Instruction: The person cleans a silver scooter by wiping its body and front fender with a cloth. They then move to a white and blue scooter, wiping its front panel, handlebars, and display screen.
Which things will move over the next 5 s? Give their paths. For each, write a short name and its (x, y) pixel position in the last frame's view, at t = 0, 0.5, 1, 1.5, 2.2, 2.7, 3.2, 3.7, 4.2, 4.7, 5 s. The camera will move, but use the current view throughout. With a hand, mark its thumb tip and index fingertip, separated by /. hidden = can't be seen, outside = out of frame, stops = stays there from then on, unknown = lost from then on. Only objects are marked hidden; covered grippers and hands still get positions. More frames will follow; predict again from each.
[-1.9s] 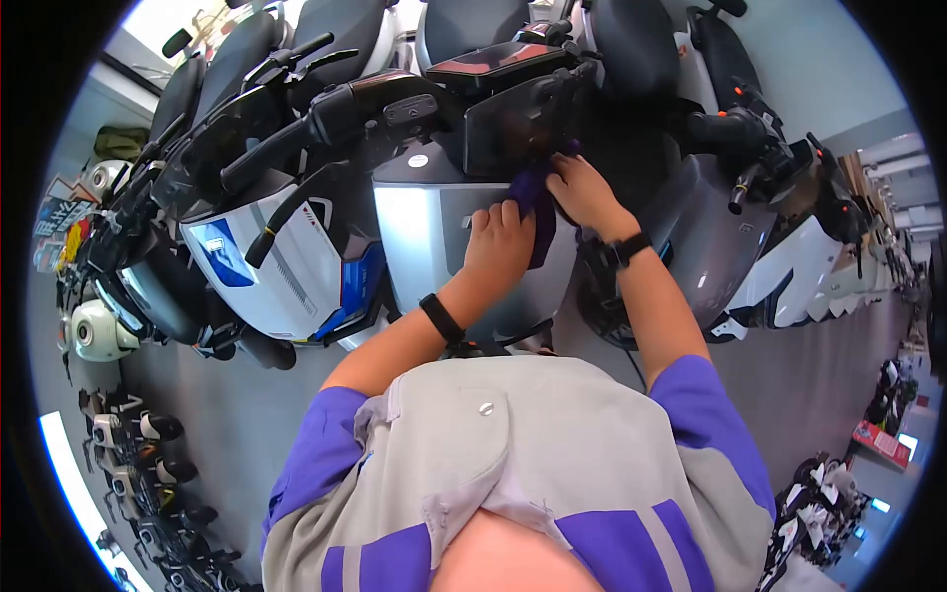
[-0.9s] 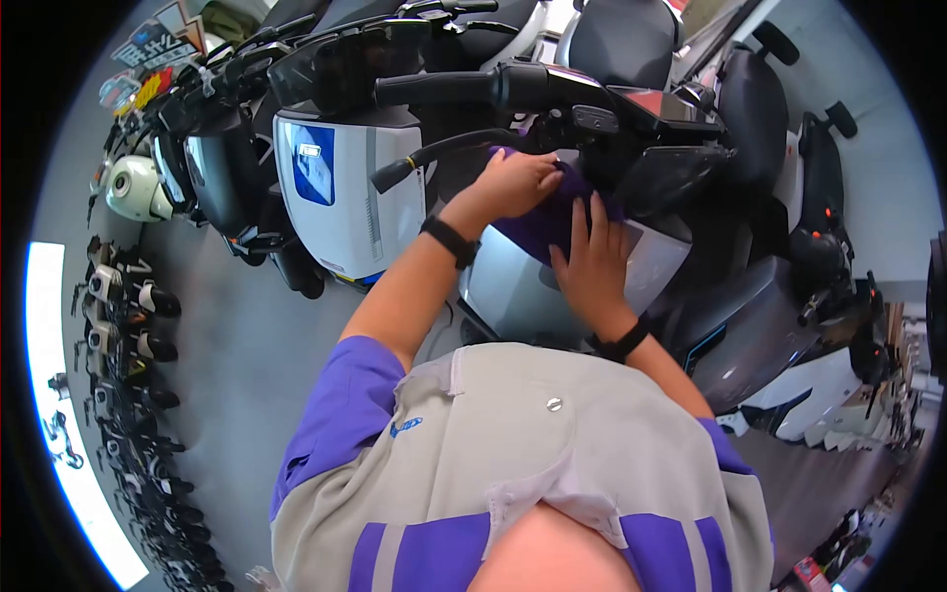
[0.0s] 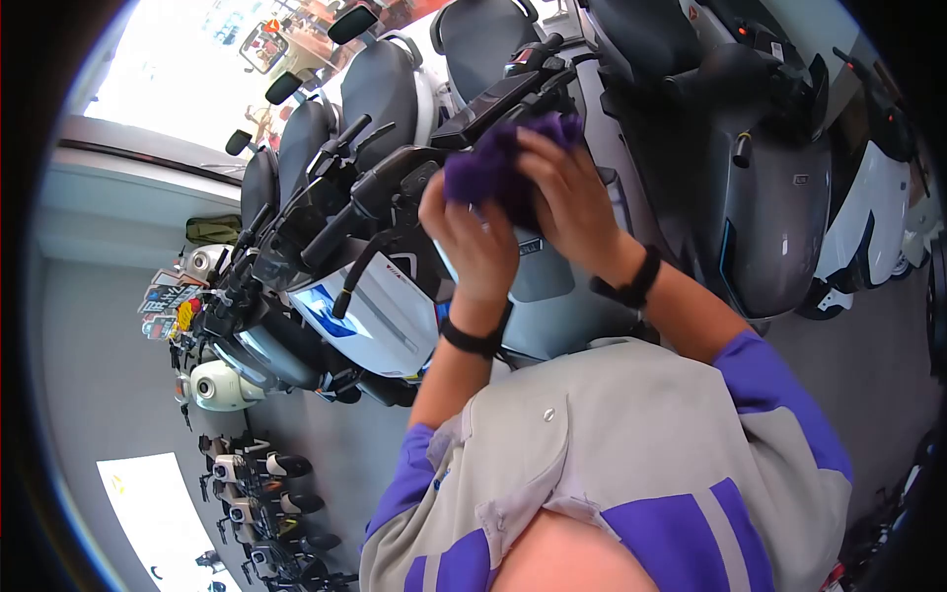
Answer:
purple cleaning cloth: (500, 169) (528, 142) (597, 127) (593, 145) (415, 240) (325, 285) (316, 270) (513, 155) (565, 105) (481, 129) (510, 113)
left hand: (482, 198)/(465, 171) (510, 174)/(510, 140) (590, 153)/(582, 129) (577, 180)/(577, 156) (412, 274)/(394, 244) (325, 308)/(316, 291) (294, 271)/(295, 259) (511, 200)/(510, 165) (550, 143)/(556, 107) (454, 115)/(440, 130) (493, 118)/(465, 117)
right hand: (540, 187)/(520, 159) (539, 169)/(530, 142) (582, 160)/(585, 132) (590, 182)/(589, 159) (442, 269)/(413, 253) (357, 316)/(331, 302) (330, 261)/(317, 259) (507, 200)/(508, 151) (581, 131)/(567, 107) (470, 114)/(458, 115) (517, 79)/(521, 80)

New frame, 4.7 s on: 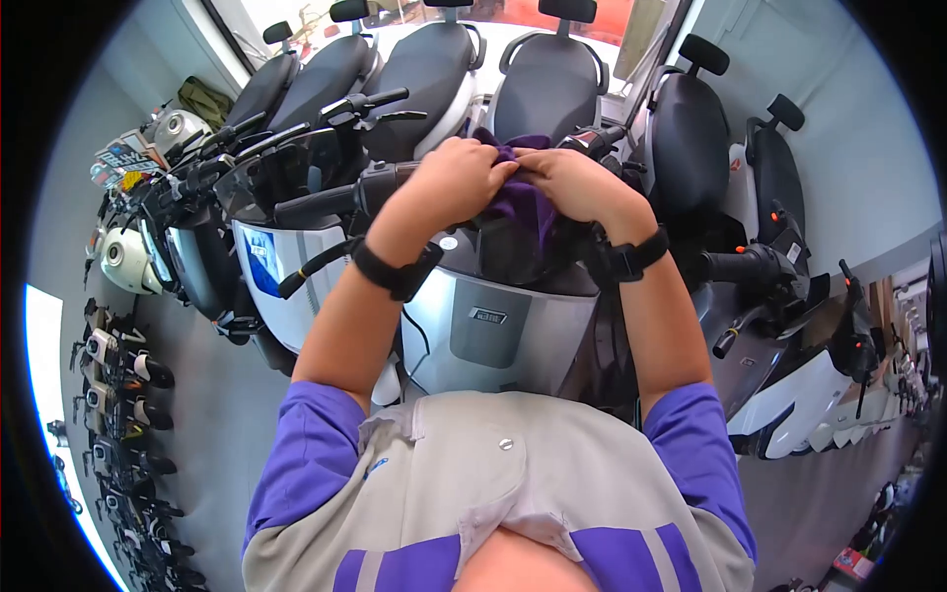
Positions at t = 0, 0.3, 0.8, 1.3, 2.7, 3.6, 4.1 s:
purple cleaning cloth: (522, 195) (553, 192) (597, 257) (559, 302) (435, 303) (522, 364) (537, 367)
left hand: (509, 168)/(484, 170) (541, 193)/(513, 171) (557, 308)/(575, 287) (529, 330)/(541, 313) (419, 332)/(420, 305) (498, 376)/(517, 366) (530, 392)/(556, 377)
right hand: (523, 176)/(509, 166) (578, 165)/(578, 165) (619, 277)/(621, 251) (564, 298)/(576, 270) (439, 363)/(433, 339) (511, 380)/(542, 363) (554, 377)/(563, 371)

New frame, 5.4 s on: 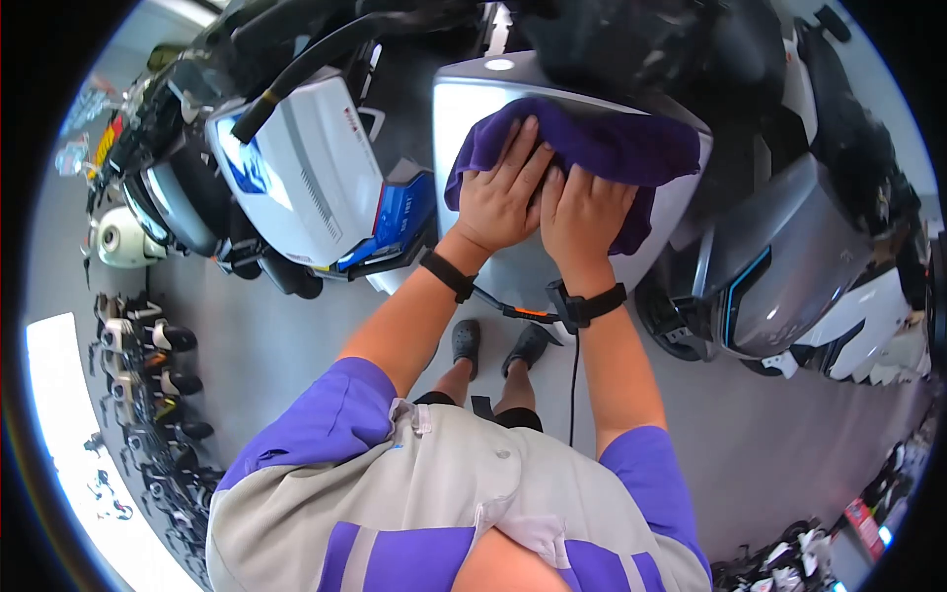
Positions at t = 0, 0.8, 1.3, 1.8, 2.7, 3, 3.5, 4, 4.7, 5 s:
purple cleaning cloth: (577, 154) (451, 197) (458, 213) (472, 267) (472, 287) (538, 317) (552, 320) (575, 317) (462, 291) (441, 281)
left hand: (547, 180)/(549, 142) (451, 232)/(450, 207) (449, 246)/(435, 211) (452, 277)/(450, 251) (468, 291)/(469, 282) (515, 324)/(518, 322) (549, 333)/(555, 327) (559, 327)/(567, 320) (431, 282)/(437, 276) (421, 286)/(424, 279)
right hand: (549, 170)/(568, 144) (453, 240)/(458, 227) (472, 244)/(477, 229) (496, 299)/(496, 290) (489, 307)/(484, 296) (571, 326)/(573, 318) (563, 325)/(567, 321) (592, 328)/(603, 318) (480, 314)/(478, 308) (463, 298)/(463, 294)

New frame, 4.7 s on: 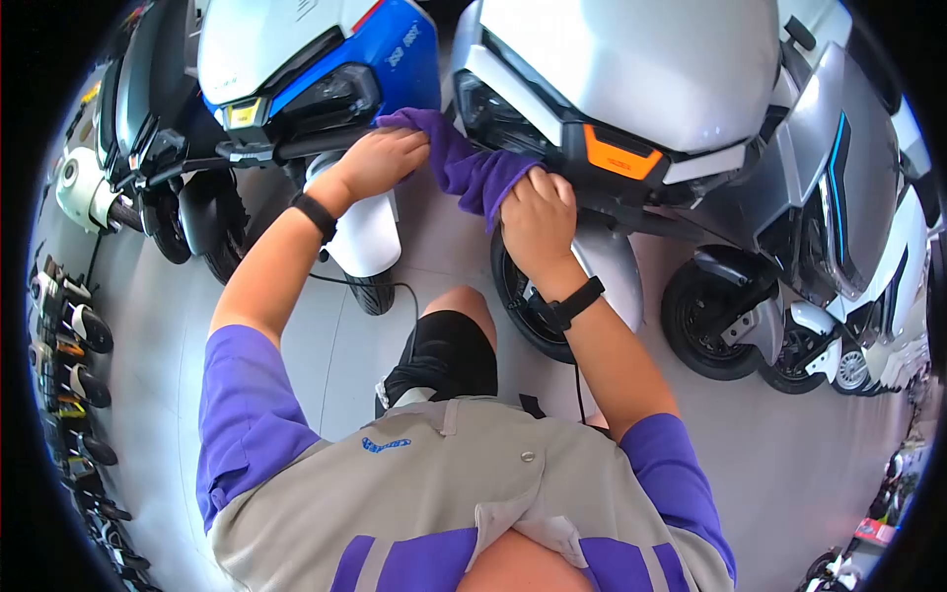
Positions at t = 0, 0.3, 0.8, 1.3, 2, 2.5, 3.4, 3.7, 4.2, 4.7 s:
purple cleaning cloth: (469, 166) (430, 154) (505, 124) (472, 67) (510, 151) (653, 289) (618, 251) (627, 265) (585, 282) (577, 285)
left hand: (410, 162)/(423, 152) (390, 175)/(397, 164) (468, 132)/(457, 118) (447, 95)/(445, 79) (510, 153)/(508, 132) (607, 319)/(616, 312) (589, 274)/(608, 250) (614, 267)/(631, 251) (557, 330)/(569, 307) (545, 319)/(557, 305)
right hand: (504, 200)/(500, 188) (468, 177)/(469, 174) (541, 151)/(536, 117) (497, 89)/(490, 62) (523, 203)/(523, 184) (659, 299)/(672, 279) (604, 264)/(619, 261) (633, 269)/(632, 279) (576, 302)/(582, 281) (577, 305)/(580, 280)

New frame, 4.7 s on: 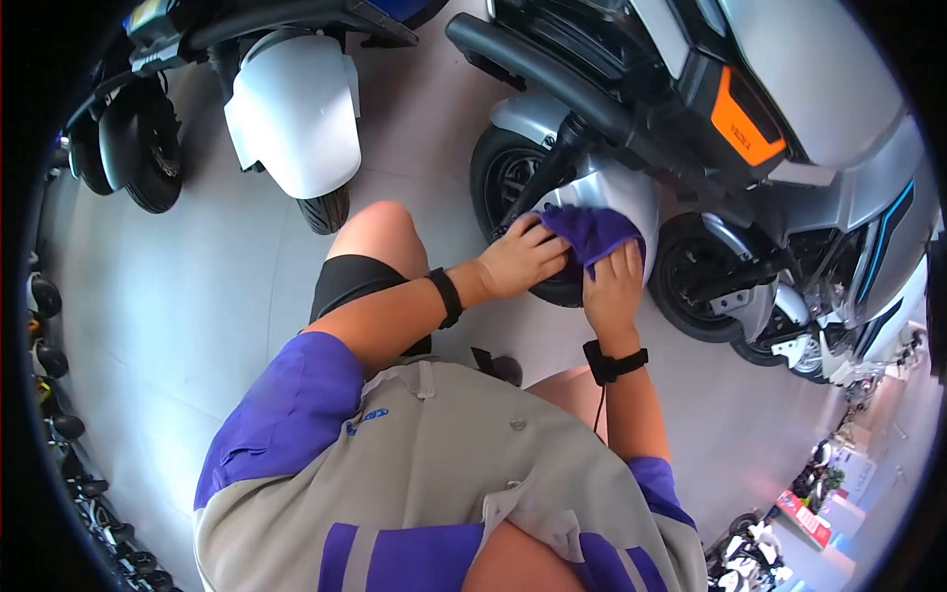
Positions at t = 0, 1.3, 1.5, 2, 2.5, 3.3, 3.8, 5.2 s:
purple cleaning cloth: (593, 235) (643, 257) (703, 201) (742, 231) (741, 223) (749, 208) (772, 207) (722, 175)
left hand: (547, 269)/(565, 256) (603, 262)/(654, 254) (660, 189)/(712, 175) (716, 249)/(747, 246) (716, 225)/(753, 216) (732, 239)/(761, 217) (730, 206)/(808, 219) (641, 161)/(689, 146)
right hand: (588, 259)/(598, 230) (650, 262)/(676, 238) (692, 212)/(728, 175) (739, 255)/(761, 231) (731, 212)/(756, 207) (746, 209)/(760, 200) (748, 197)/(798, 195) (749, 188)/(777, 175)

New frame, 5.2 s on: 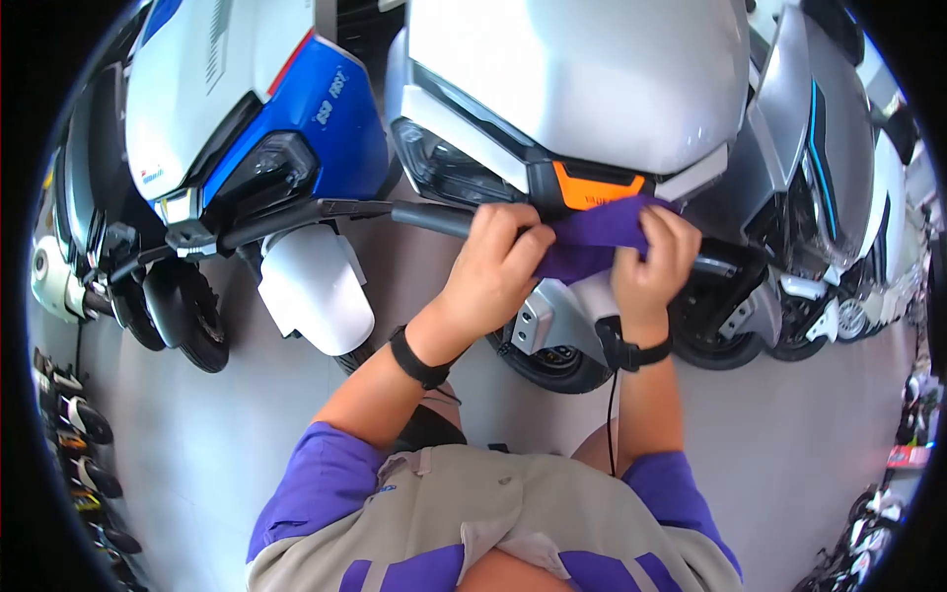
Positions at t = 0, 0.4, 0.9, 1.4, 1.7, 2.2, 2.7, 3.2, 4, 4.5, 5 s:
purple cleaning cloth: (595, 235) (540, 160) (589, 121) outside outside outside outside outside outside outside outside
left hand: (532, 260)/(548, 235) (474, 183)/(481, 147) (520, 123)/(557, 66) outside (582, 18)/outside outside outside outside outside unknown
right hand: (633, 228)/(644, 203) (582, 195)/(570, 153) (646, 147)/(643, 105) outside (709, 16)/outside unknown

